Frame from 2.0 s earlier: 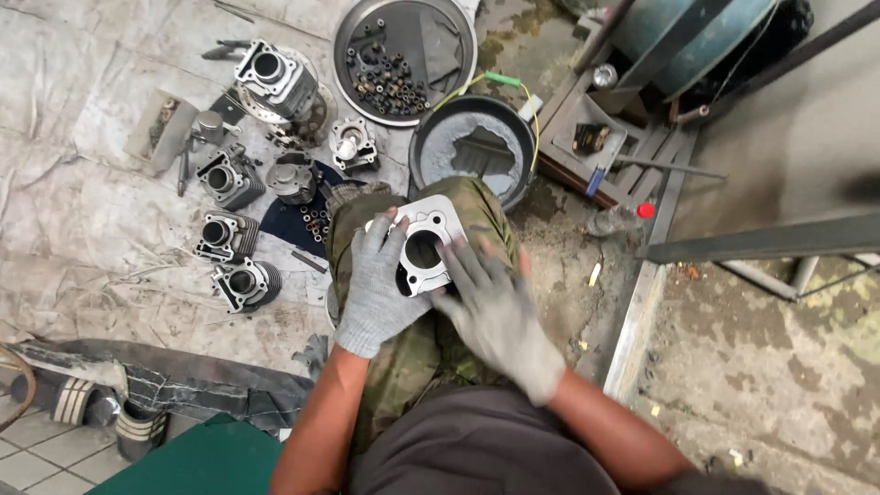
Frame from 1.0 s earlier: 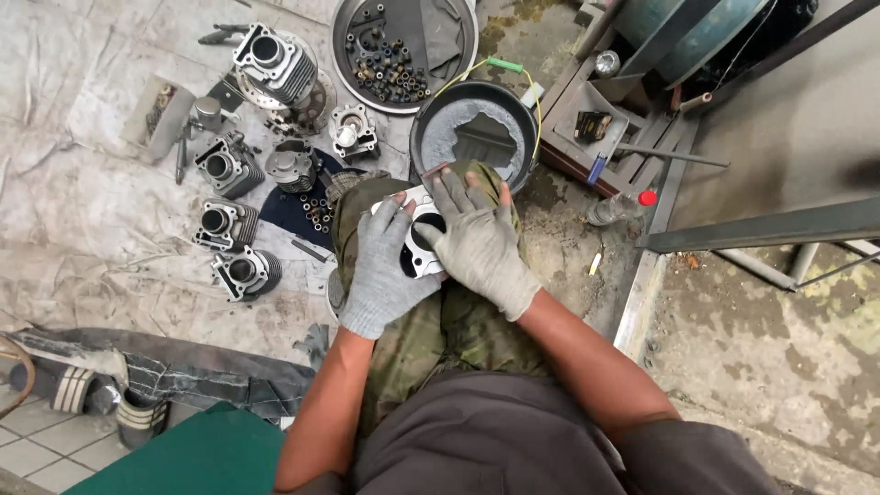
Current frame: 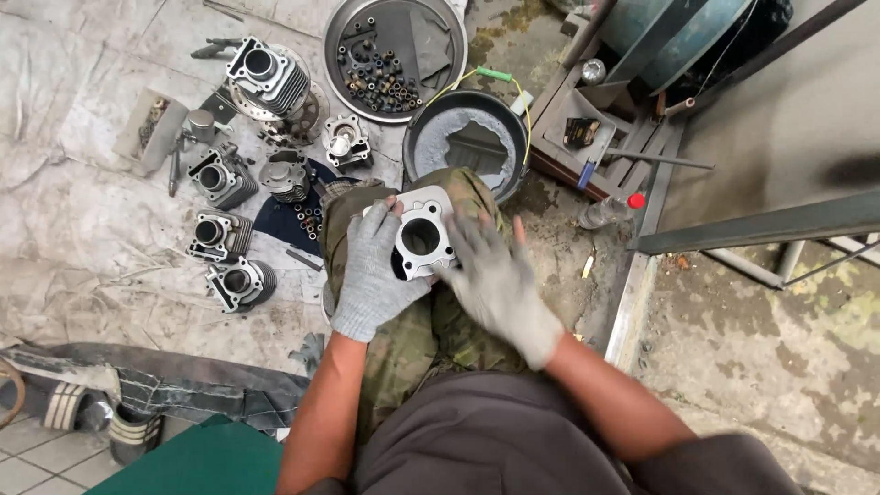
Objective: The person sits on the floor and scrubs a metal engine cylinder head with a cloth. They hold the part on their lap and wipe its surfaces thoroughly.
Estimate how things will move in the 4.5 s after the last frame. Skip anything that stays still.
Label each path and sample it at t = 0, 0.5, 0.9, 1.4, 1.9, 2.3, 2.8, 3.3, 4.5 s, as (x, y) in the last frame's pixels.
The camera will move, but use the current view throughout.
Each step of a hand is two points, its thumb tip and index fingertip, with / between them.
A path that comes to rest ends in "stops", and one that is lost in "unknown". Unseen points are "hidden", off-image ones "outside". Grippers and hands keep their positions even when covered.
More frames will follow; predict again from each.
small brown abrasive cloth: (445, 227) (454, 249) (456, 244) (458, 237) (458, 245) (451, 241) (453, 242) hidden hidden
right hand: (427, 265)/(448, 215) (439, 300)/(451, 244) (424, 263)/(434, 215) (437, 288)/(455, 236) (434, 300)/(453, 242) (428, 294)/(446, 241) (425, 292)/(443, 238) (430, 258)/(451, 214) (429, 271)/(447, 214)

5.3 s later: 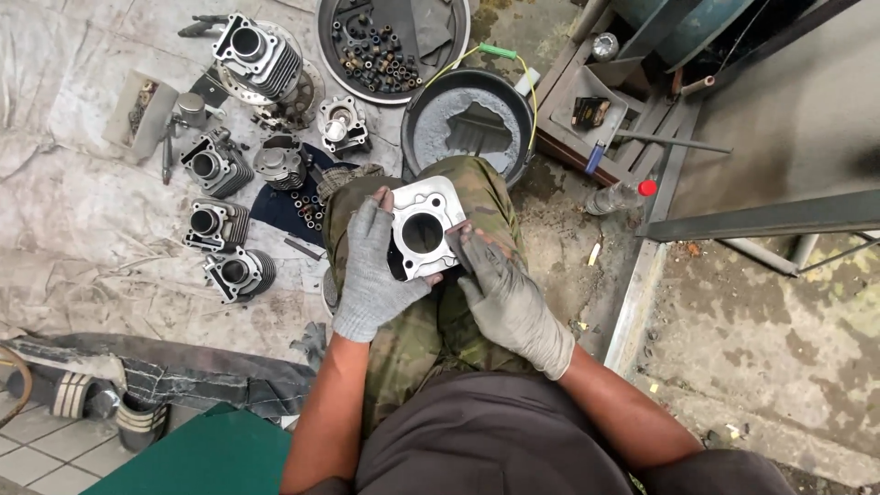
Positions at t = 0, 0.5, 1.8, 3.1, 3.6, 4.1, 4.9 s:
small brown abrasive cloth: (458, 237) (452, 240) (454, 221) (459, 219) (464, 215) (454, 204) (434, 180)
left hand: (441, 282)/(392, 192) (436, 284)/(392, 196) (434, 290)/(392, 194) (445, 286)/(390, 203) (424, 222)/(413, 192) (419, 243)/(363, 209) (440, 285)/(405, 192)
right hand: (462, 281)/(465, 242) (430, 293)/(446, 239) (432, 276)/(448, 217) (450, 271)/(457, 228) (503, 233)/(481, 220) (513, 221)/(482, 216) (422, 257)/(433, 203)

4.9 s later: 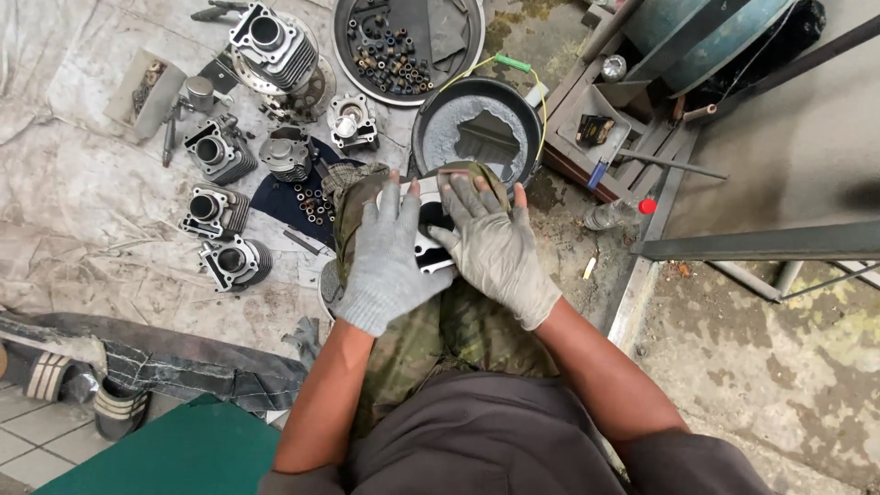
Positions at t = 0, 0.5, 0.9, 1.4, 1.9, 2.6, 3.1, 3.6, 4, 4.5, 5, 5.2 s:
small brown abrasive cloth: (448, 179) (454, 199) (460, 213) (467, 231) (461, 214) (452, 190) (460, 226) (452, 194) (465, 238) (468, 225) hidden hidden
right hand: (432, 253)/(445, 202) (440, 257)/(449, 206) (493, 224)/(464, 189) (449, 277)/(460, 225) (469, 222)/(465, 200) (447, 265)/(458, 221) (443, 278)/(454, 234) (529, 206)/(487, 186) (455, 290)/(463, 243) (455, 280)/(464, 234) (457, 244)/(454, 212) (443, 249)/(457, 199)

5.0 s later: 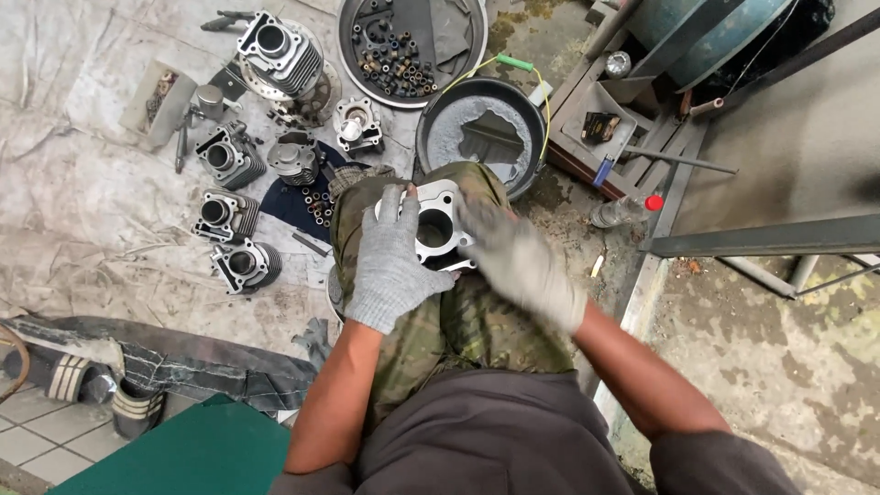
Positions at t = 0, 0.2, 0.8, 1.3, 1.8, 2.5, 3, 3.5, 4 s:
small brown abrasive cloth: hidden hidden hidden hidden (453, 220) (441, 173) (448, 190) (455, 206) (462, 222)
right hand: (458, 246)/(454, 214) (444, 250)/(457, 201) (452, 227)/(444, 199) (450, 238)/(451, 200) (439, 228)/(436, 191) (439, 247)/(442, 207) (437, 227)/(445, 184) (447, 246)/(454, 201) (448, 271)/(457, 227)

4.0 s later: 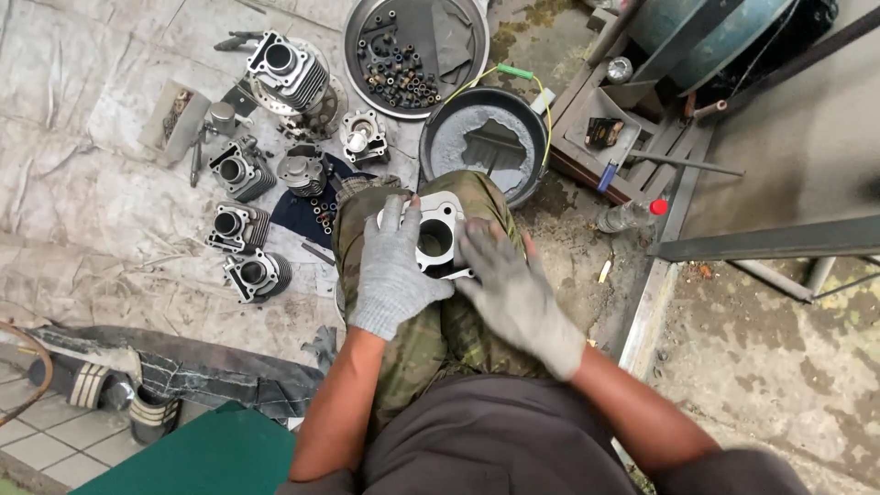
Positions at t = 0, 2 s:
right hand: (449, 278)/(458, 235) (450, 240)/(461, 202)

